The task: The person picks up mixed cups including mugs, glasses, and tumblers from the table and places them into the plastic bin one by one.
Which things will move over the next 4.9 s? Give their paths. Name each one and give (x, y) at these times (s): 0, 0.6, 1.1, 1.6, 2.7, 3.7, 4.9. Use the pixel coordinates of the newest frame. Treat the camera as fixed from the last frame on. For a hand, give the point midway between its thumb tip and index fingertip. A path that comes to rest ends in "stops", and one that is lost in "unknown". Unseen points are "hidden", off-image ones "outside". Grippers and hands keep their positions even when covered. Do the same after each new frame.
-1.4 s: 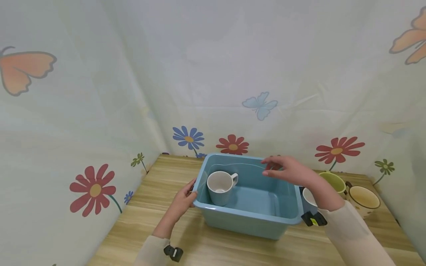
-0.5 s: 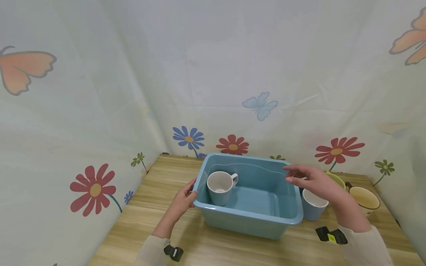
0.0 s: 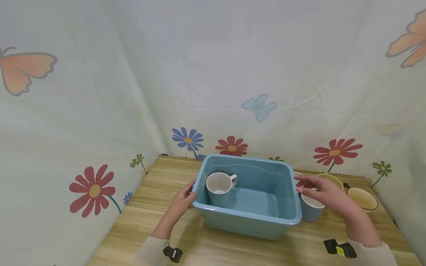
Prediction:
right hand: (289, 183) (303, 192) (316, 200) (325, 204) (350, 200) (355, 198) (354, 191)

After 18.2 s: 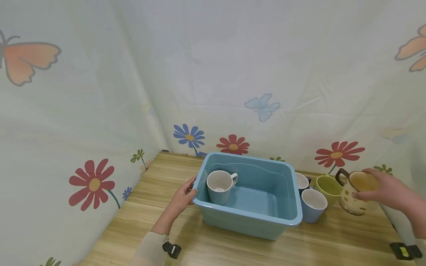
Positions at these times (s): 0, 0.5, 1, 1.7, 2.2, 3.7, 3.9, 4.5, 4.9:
cream patterned mug with brown handle: (359, 193) (352, 189) (348, 189) (344, 186) (337, 182) (297, 172) (291, 171) (274, 169) (262, 170)
right hand: (351, 181) (344, 179) (341, 178) (337, 175) (327, 171) (287, 163) (280, 162) (263, 160) (251, 162)

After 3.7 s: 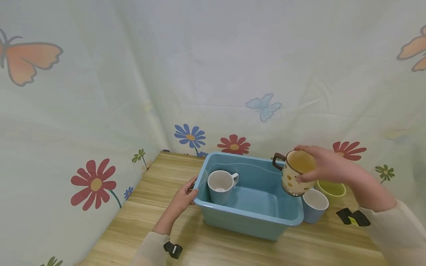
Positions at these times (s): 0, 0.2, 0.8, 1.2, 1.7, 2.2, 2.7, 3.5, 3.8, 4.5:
cream patterned mug with brown handle: (298, 173) (292, 171) (275, 169) (263, 171) (252, 177) (244, 179) (236, 184) (230, 189) (227, 191) (224, 194)
right hand: (288, 163) (281, 162) (264, 161) (252, 162) (242, 169) (234, 172) (227, 178) (221, 183) (218, 186) (215, 192)

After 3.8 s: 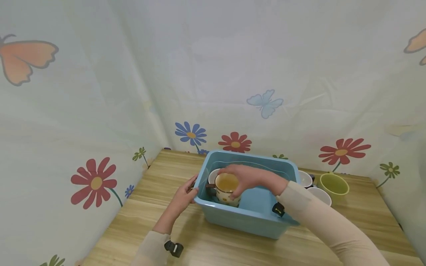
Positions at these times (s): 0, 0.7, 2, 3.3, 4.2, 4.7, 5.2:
cream patterned mug with brown handle: (228, 190) (224, 193) (222, 197) (223, 200) stops
right hand: (219, 185) (215, 191) (214, 197) (216, 199) (216, 200) (215, 201) (212, 201)

